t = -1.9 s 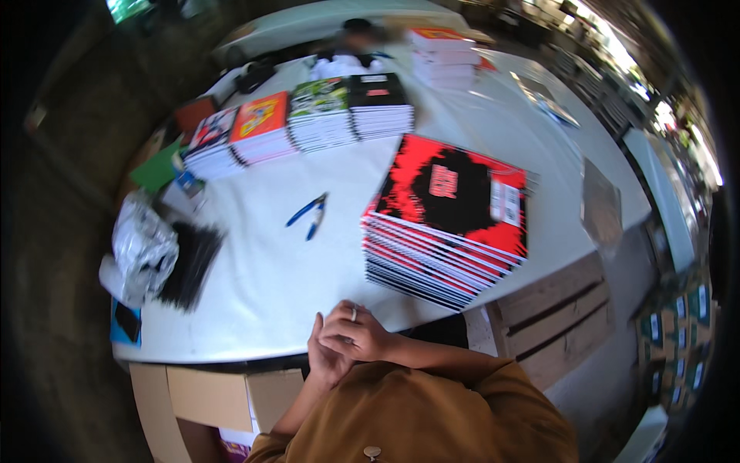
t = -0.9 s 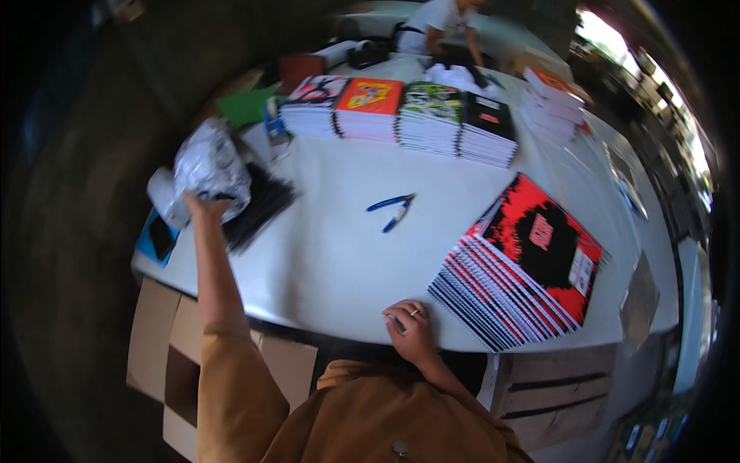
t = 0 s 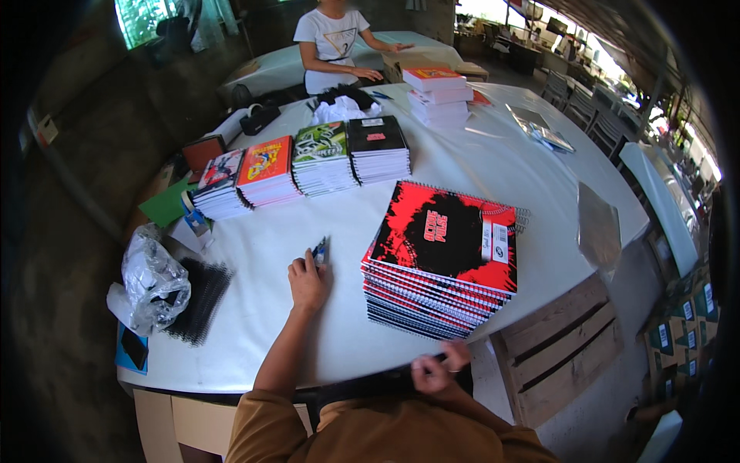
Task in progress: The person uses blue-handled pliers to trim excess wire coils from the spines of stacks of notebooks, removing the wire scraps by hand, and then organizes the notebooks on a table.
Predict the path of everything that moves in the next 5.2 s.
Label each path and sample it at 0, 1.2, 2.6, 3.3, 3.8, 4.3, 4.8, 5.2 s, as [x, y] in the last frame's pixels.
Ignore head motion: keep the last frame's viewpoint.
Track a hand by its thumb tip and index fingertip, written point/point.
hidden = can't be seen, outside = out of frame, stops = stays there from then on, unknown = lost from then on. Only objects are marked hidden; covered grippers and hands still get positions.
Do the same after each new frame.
blue-handled pliers: [320, 250] [365, 327] [369, 334] [365, 340] stops
stack of red and black spiral notebooks: [442, 255] [448, 259] [451, 265] stops
left hand: [323, 265]/[306, 248] [352, 318]/[393, 321] [369, 321]/[380, 333] [356, 322]/[386, 332] [354, 323]/[383, 336] [356, 326]/[381, 340] [363, 329]/[381, 345] [354, 325]/[384, 337]
right hand: [418, 363]/[428, 352] [442, 321]/[487, 290] [442, 329]/[495, 295] [441, 330]/[499, 299] [437, 335]/[495, 309] [438, 334]/[496, 306] [436, 337]/[489, 310] [435, 337]/[485, 310]

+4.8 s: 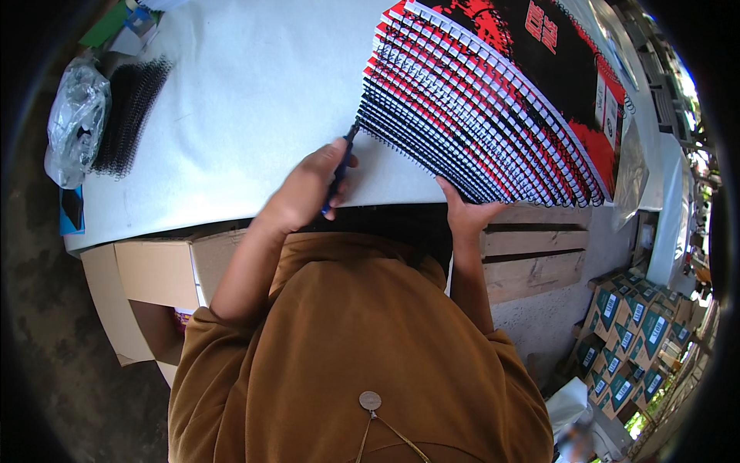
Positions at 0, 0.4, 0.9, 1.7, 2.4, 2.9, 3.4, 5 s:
blue-handled pliers: [341, 166] [343, 161] [337, 160] [346, 166] [345, 141] [344, 141] [219, 111] [219, 111]
stack of red and black spiral notebooks: [495, 98] [494, 98] [493, 95] [492, 97] [490, 96] [485, 97] [484, 89] [419, 53]
left hand: [341, 142]/[362, 169] [330, 133]/[371, 159] [331, 129]/[355, 161] [340, 141]/[352, 168] [348, 144]/[337, 157] [343, 147]/[328, 153] [289, 133]/[257, 105] [319, 135]/[316, 110]
right hand: [437, 177]/[518, 176] [436, 177]/[514, 172] [435, 180]/[515, 171] [430, 183]/[515, 175] [432, 181]/[515, 177] [429, 182]/[521, 190] [517, 149]/[518, 139] [515, 57]/[481, 40]

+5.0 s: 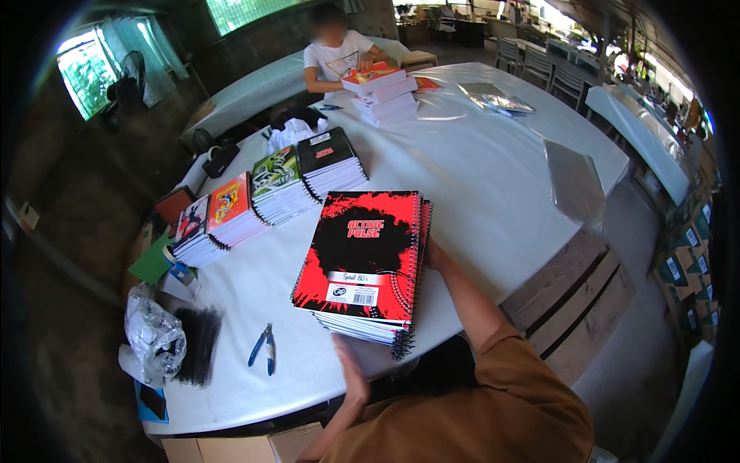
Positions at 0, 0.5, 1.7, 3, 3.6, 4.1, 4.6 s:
blue-handled pliers: [265, 345] [265, 345] [269, 346] [346, 345] [335, 352] [339, 347] [330, 345]
stack of red and black spiral notebooks: [364, 266] [384, 273] [386, 291] stops
bunch of black wire scraps: hidden hidden hidden [334, 297] [328, 295] [323, 291] [317, 290]
left hand: [329, 348]/[325, 333] [328, 297]/[350, 292] [275, 353]/[262, 346] [329, 337]/[359, 336] [318, 338]/[352, 344] [318, 335]/[356, 341] [309, 336]/[345, 343]
right hand: [418, 222]/[397, 225] [458, 301]/[441, 284] [267, 318]/[251, 284] [330, 308]/[326, 298] [327, 307]/[320, 297] [320, 302]/[320, 298] [320, 304]/[315, 303]

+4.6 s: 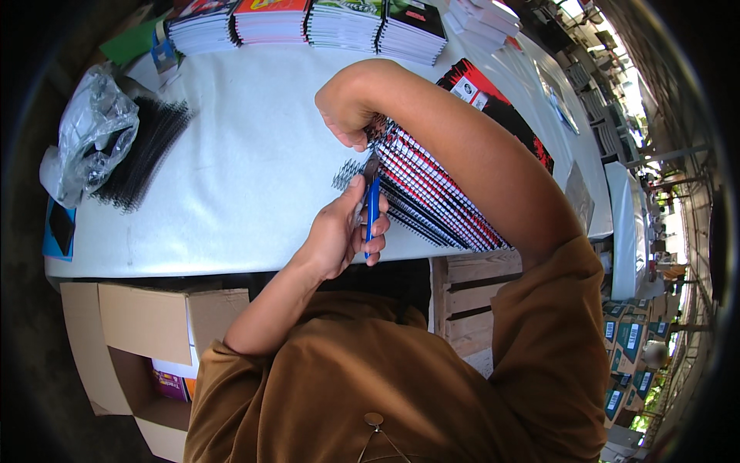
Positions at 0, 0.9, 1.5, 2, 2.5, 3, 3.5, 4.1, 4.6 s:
blue-handled pliers: [370, 199] [378, 196] [388, 212] [389, 208] [391, 205] [390, 206] [403, 200] [396, 201] [401, 196]
bunch of black wire scraps: [375, 128] [387, 126] [383, 131] [379, 134] [376, 135] [368, 133] [362, 125] [358, 122] [357, 119]
left hand: [349, 175]/[390, 206] [349, 172]/[399, 206] [369, 173]/[412, 204] [374, 174]/[421, 204] [373, 165]/[422, 198] [364, 170]/[413, 208] [382, 160]/[438, 195] [373, 162]/[430, 196] [374, 159]/[427, 197]
right hand: [371, 145]/[358, 141] [379, 137]/[375, 121] [379, 128]/[391, 118] [365, 126]/[376, 122] [361, 126]/[376, 121] [350, 130]/[365, 123] [344, 117]/[358, 110] [343, 110]/[357, 106] [342, 103]/[356, 101]

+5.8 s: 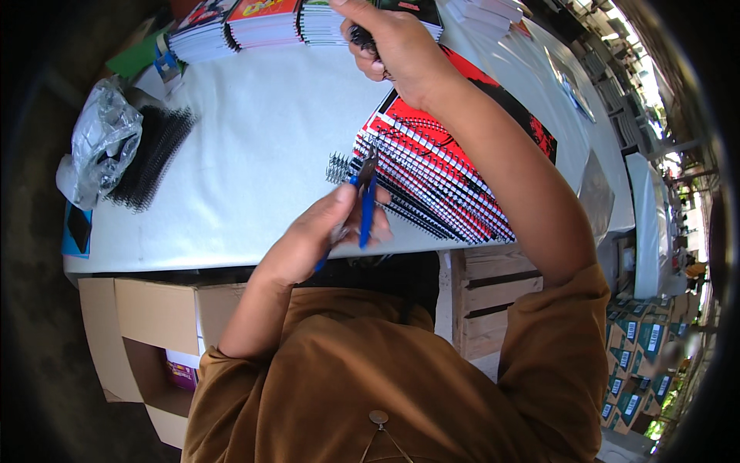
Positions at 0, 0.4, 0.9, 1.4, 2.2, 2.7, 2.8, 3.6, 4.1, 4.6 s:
blue-handled pliers: [360, 203] [352, 204] [349, 203] [347, 199] [349, 201] [355, 190] [346, 199] [351, 193] [345, 200] [345, 199]
bunch of black wire scraps: [364, 39] [426, 20] [411, 29] [418, 28] [414, 31] stops
left hand: [349, 181]/[373, 191] [331, 170]/[382, 204] [332, 172]/[377, 193] [324, 166]/[388, 200] [335, 177]/[382, 196] [351, 182]/[367, 185] [334, 172]/[382, 192] [350, 183]/[358, 186] [334, 173]/[378, 197] [332, 174]/[376, 196]
right hand: [339, 3]/[341, 38] outside/[417, 4] outside outside outside unknown

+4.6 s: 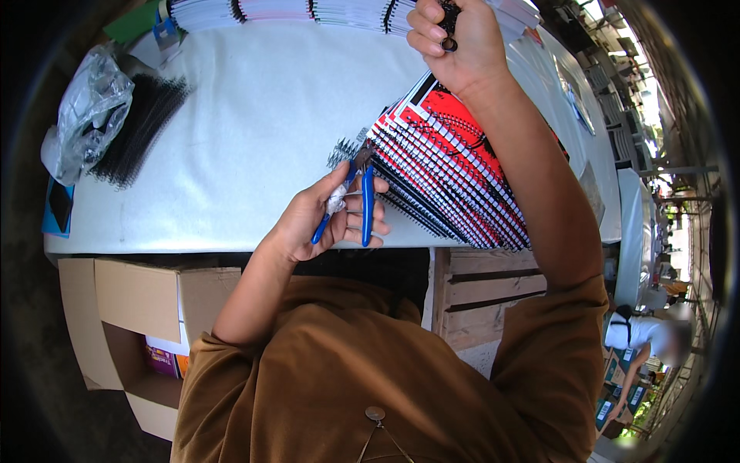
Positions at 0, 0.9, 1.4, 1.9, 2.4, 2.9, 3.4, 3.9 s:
blue-handled pliers: [354, 189] [349, 179] [351, 172] [210, 152] [204, 171] stops
left hand: [341, 160]/[386, 188] [358, 182]/[348, 178] [348, 172]/[375, 198] [225, 159]/[203, 145] [98, 149]/[99, 121] [62, 138]/[91, 133] [72, 145]/[79, 144] [95, 190]/[91, 193]

